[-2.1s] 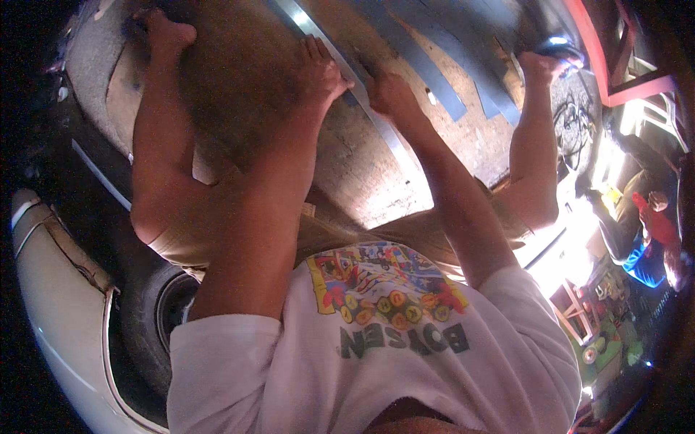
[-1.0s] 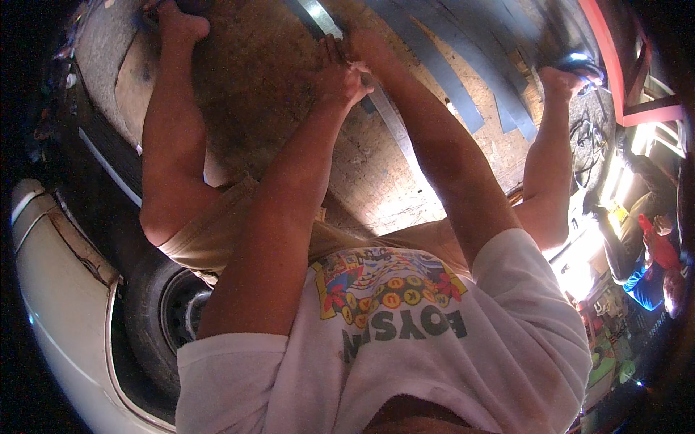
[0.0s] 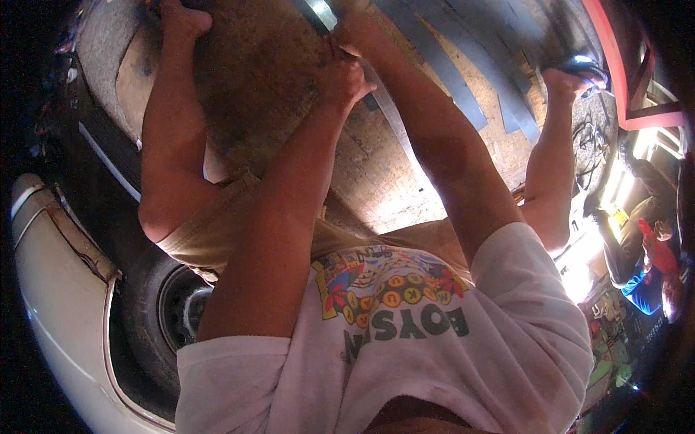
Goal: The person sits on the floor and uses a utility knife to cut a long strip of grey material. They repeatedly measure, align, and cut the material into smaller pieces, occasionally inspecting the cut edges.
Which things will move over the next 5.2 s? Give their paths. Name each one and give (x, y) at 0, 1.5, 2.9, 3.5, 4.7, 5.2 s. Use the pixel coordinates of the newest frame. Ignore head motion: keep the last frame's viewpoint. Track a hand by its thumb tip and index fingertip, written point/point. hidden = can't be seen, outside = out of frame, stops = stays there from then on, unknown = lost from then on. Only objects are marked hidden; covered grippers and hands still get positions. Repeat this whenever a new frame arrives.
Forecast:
utility knife: hidden hidden (393, 98) (396, 99) (432, 132) (432, 132)
long metal ruler: (380, 93) (382, 93) (379, 95) (383, 100) (348, 61) (335, 82)
left hand: (372, 85)/(343, 47) (368, 84)/(355, 49) (371, 81)/(345, 33) (379, 95)/(355, 52) (360, 104)/(357, 73) (345, 106)/(349, 78)
right hand: (338, 34)/(345, 31) (333, 34)/(347, 28) (398, 106)/(399, 95) (398, 107)/(398, 93) (376, 98)/(381, 91) outside

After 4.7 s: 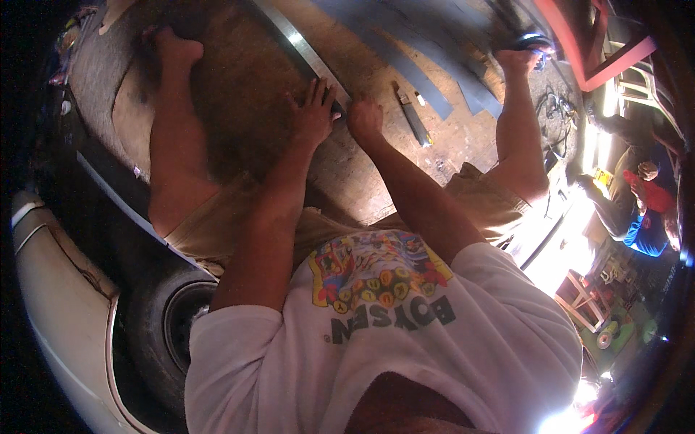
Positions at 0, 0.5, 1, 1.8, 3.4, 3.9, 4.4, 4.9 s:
utility knife: (413, 116) (413, 116) (413, 116) (413, 107) (300, 26) (297, 28) (296, 29) (285, 28)
long metal ruler: (326, 76) (317, 96) (317, 78) (321, 68) (313, 64) (311, 66) (311, 64) (317, 67)
thin grey offcut strip: (345, 100) hidden hidden (368, 22) stops
left hand: (340, 113)/(335, 85) (328, 116)/(328, 91) (329, 73)/(311, 53) (316, 43)/(303, 24) (301, 31)/(295, 12) stops
right hand: (354, 106)/(357, 100) (341, 14)/(346, 18) outside (414, 131)/(426, 111) (321, 55)/(329, 43) (319, 52)/(328, 42) (320, 48)/(328, 41) (313, 43)/(317, 33)

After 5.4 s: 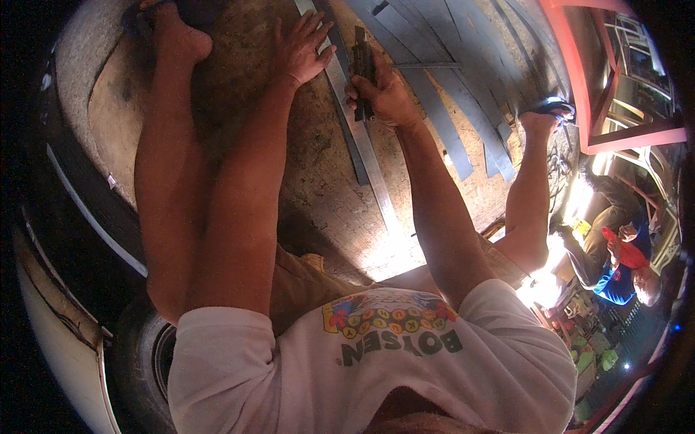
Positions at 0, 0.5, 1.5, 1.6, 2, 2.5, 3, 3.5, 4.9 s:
utility knife: (362, 74) (363, 51) (342, 46) (341, 46) (342, 45) (346, 49) (350, 55) (354, 61) (352, 66)
long metal ruler: (343, 92) (346, 96) (346, 98) (346, 98) (347, 101) stops
right hand: (354, 81)/(355, 57) (358, 63)/(366, 47) (349, 60)/(350, 47) (350, 63)/(349, 51) (352, 61)/(353, 54) (359, 73)/(364, 71) (359, 78)/(367, 76) (354, 71)/(362, 61) (360, 81)/(361, 73)

